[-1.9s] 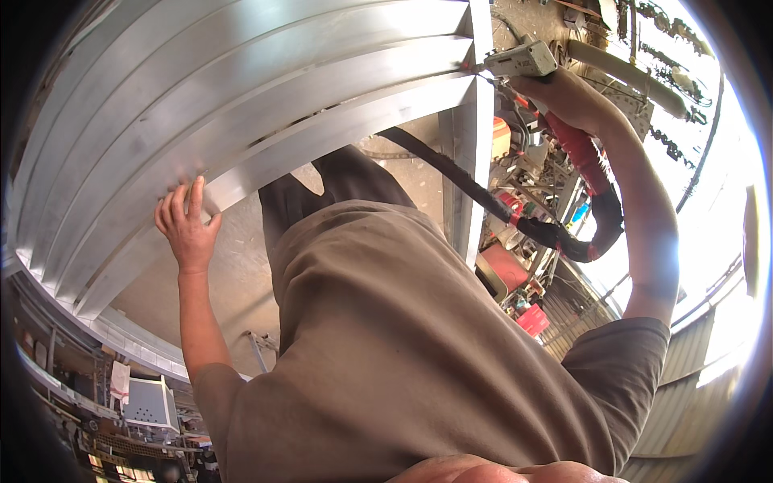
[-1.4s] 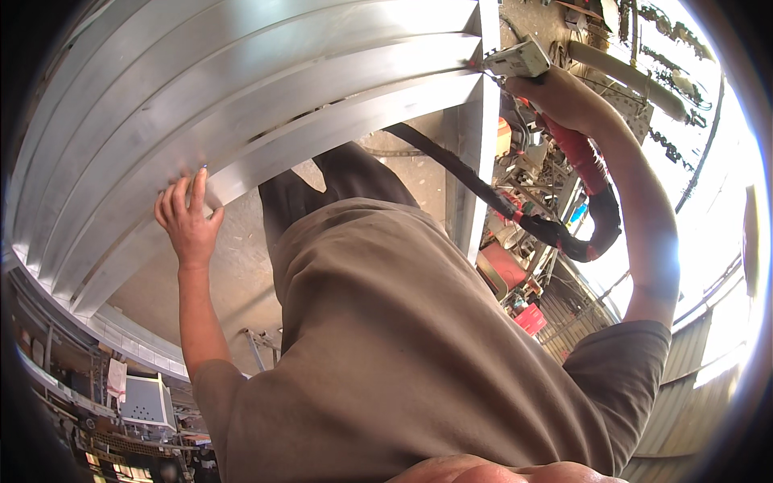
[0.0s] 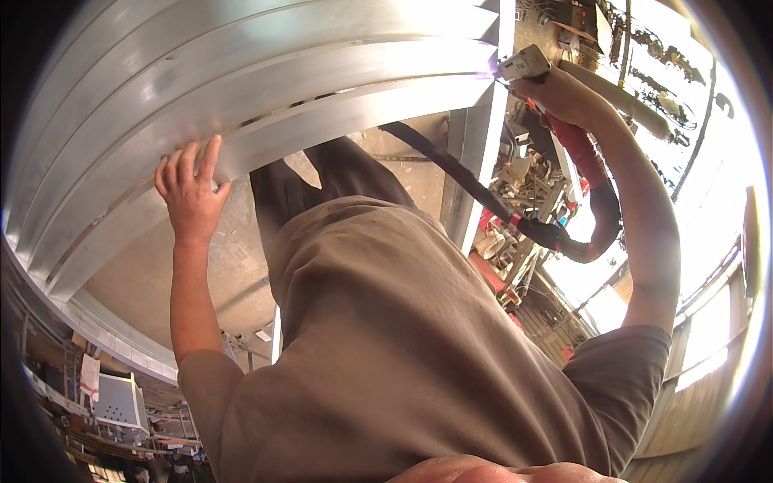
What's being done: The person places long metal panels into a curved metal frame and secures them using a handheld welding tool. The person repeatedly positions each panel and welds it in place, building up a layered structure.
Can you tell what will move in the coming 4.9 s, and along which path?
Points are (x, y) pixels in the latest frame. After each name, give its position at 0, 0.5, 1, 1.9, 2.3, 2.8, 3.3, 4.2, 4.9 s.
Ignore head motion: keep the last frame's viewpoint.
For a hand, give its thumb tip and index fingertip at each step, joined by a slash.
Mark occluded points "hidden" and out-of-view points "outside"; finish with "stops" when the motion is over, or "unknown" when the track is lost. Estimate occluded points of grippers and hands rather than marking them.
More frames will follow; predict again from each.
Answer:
handheld welding gun with red-taped grip: (531, 70) (552, 68) (605, 124) (539, 153) (502, 163) (500, 192) hidden hidden hidden
left hand: (219, 181)/(217, 136) (221, 181)/(217, 135) (219, 182)/(215, 136) (207, 189)/(197, 140) (233, 203)/(193, 188) (254, 243)/(230, 240) (180, 281)/(168, 277) (106, 314)/(98, 328) (101, 321)/(94, 330)
right hand: (515, 85)/(519, 91) (537, 86)/(540, 93) (570, 125)/(564, 129) (504, 153)/(501, 156) (476, 162)/(475, 166) (489, 155)/(484, 157) (335, 55)/(365, 22) unknown

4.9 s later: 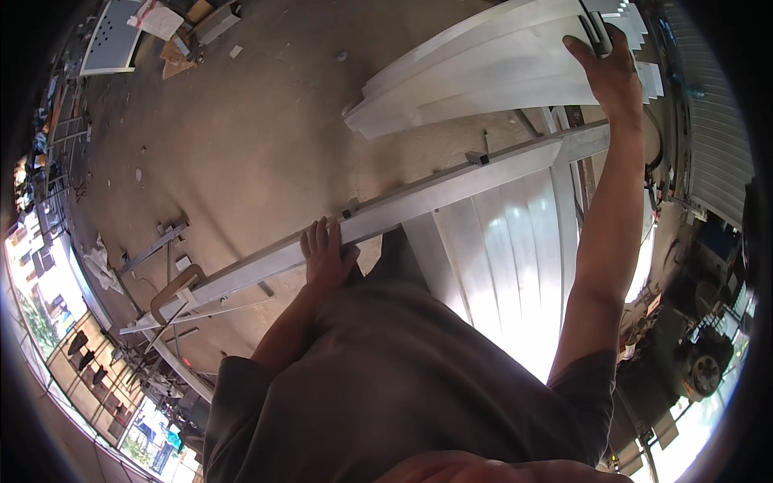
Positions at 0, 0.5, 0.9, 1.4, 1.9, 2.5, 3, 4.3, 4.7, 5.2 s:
handheld welding gun with red-taped grip: hidden hidden hidden hidden hidden hidden (440, 437) (440, 437) (440, 437) (427, 426)
long silver metal panel: (483, 97) (401, 113) (426, 163) (473, 284) (491, 302) (490, 297) (497, 314) (440, 341) (450, 354) (445, 342)
long silver metal panel with dark patch: (477, 66) (396, 71) (433, 112) (530, 254) (525, 297) (516, 291) (507, 308) stops
long silver metal panel: hidden (519, 31) hidden hidden hidden (534, 292) (532, 307) stops
left hand: (355, 250)/(333, 220) (361, 138)/(401, 143) (339, 147)/(392, 139) (325, 139)/(368, 121) (507, 320)/(511, 308) (520, 317)/(501, 311) (517, 331)/(508, 321) (429, 361)/(423, 356) (451, 396)/(465, 380) (450, 386)/(462, 367)
right hand: (564, 38)/(605, 28) (346, 106)/(406, 42) (398, 333)/(553, 298) outside (525, 427)/(525, 416) (525, 406)/(523, 399) (527, 413)/(526, 407) (459, 428)/(466, 420) (461, 424)/(465, 416) (438, 424)/(432, 421)

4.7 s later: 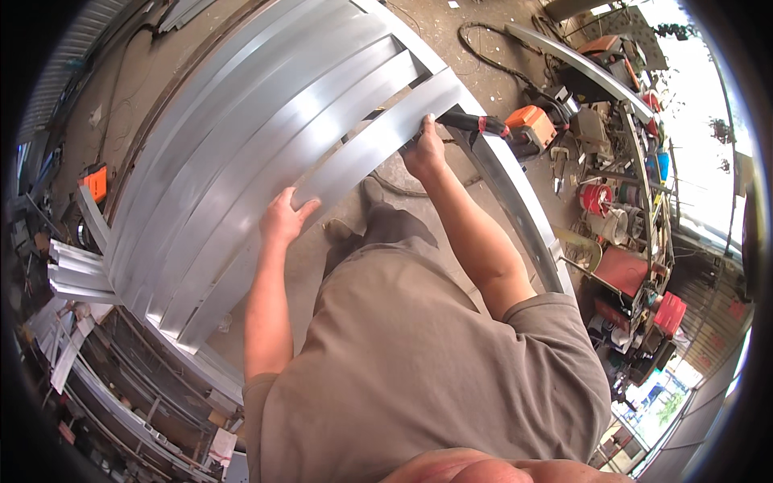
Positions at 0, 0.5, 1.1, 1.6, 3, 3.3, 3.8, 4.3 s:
handheld welding gun with red-taped grip: (507, 133) (507, 142) (524, 118) (593, 126) (558, 128) (558, 129) (581, 113) (566, 104)
long silver metal panel: (326, 184) (329, 179) (329, 181) (323, 181) (313, 190) stops
left hand: (318, 204)/(292, 189) (311, 207)/(284, 198) (311, 204)/(286, 197) (314, 198)/(291, 192) (313, 194)/(295, 186) (313, 194)/(294, 187) (313, 191)/(295, 187) (312, 186)/(297, 185)
right hand: (429, 116)/(414, 112) (499, 125)/(497, 135) (523, 136)/(522, 138) (568, 152)/(555, 135) (517, 157)/(517, 130) (515, 156)/(518, 128) (563, 123)/(551, 91) (571, 106)/(545, 77)

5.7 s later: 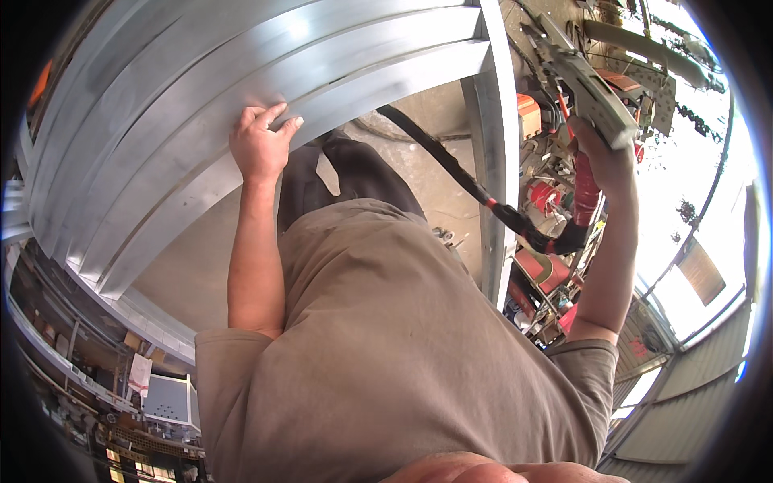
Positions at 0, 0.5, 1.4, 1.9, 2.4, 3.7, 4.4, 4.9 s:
handheld welding gun with red-taped grip: (594, 106) (542, 39) (509, 22) (503, 17) (507, 16) (592, 121) (527, 157) (526, 181)
long silver metal panel: (290, 124) (297, 130) (298, 133) (298, 134) (298, 134) (250, 140) stops
left hand: (298, 120)/(282, 107) (300, 121)/(286, 108) (302, 119)/(286, 107) (302, 119)/(287, 107) (302, 119)/(288, 107) (248, 137)/(229, 129) (214, 181)/(212, 175) (222, 183)/(220, 176)
right hand: (574, 121)/(578, 114) (539, 61)/(545, 64) (512, 43)/(521, 47) (503, 40)/(517, 45) (513, 38)/(528, 42) (584, 128)/(582, 135) (523, 153)/(520, 158) (508, 172)/(505, 167)

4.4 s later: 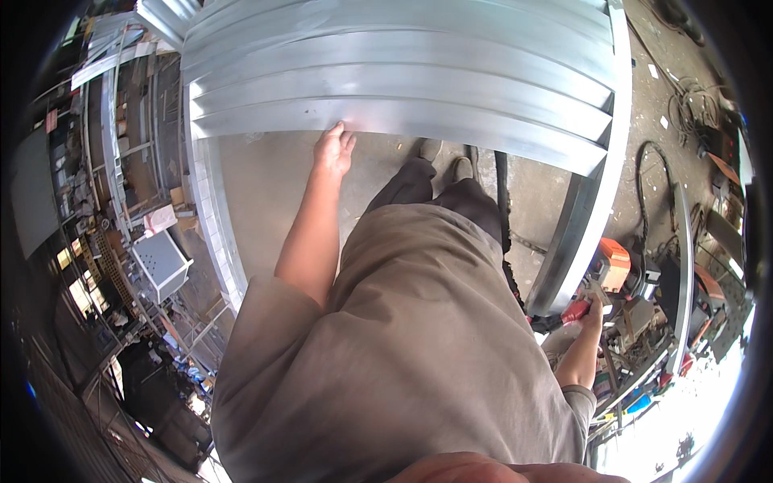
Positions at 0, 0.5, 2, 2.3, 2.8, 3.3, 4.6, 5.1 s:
handheld welding gun with red-taped grip: (592, 297) (577, 318) hidden hidden hidden hidden hidden hidden
long silver metal panel with dark patch: (399, 51) (399, 51) (325, 39) (281, 85) (298, 141) (280, 162) (257, 134) (267, 105)
left hand: (339, 122)/(341, 119) (344, 128)/(346, 124) (224, 70)/(262, 27) (190, 88)/(192, 54) (187, 155)/(176, 129) (180, 174)/(175, 147) (193, 148)/(193, 134) (190, 151)/(222, 107)
right hand: (591, 291)/(586, 294) (567, 300)/(568, 295) (608, 122)/(599, 97) (597, 196)/(597, 136) (603, 192)/(600, 167) (597, 196)/(597, 165) (580, 172)/(570, 157) (603, 156)/(577, 143)

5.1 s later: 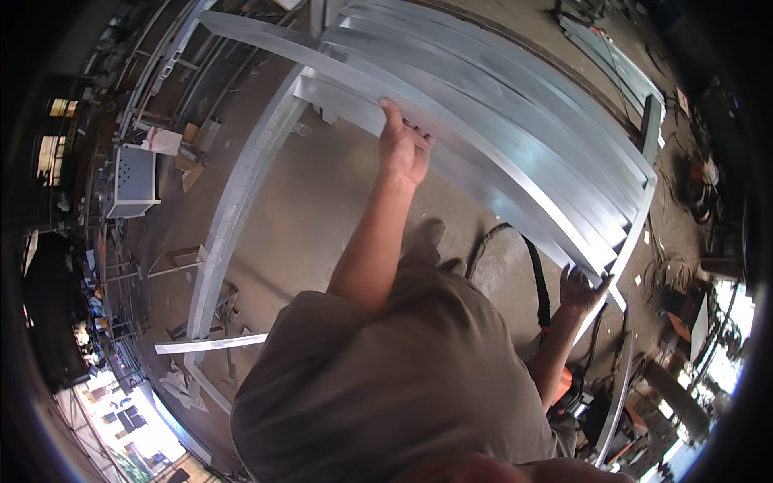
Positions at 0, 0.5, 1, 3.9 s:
long silver metal panel with dark patch: (441, 121) (469, 158) (468, 160) (459, 207)
left hand: (381, 99)/(413, 92) (400, 113)/(403, 113) (396, 115)/(400, 117) (440, 195)/(445, 174)
right hand: (610, 275)/(595, 263) (600, 277)/(597, 271) (603, 278)/(601, 273) (553, 285)/(545, 272)

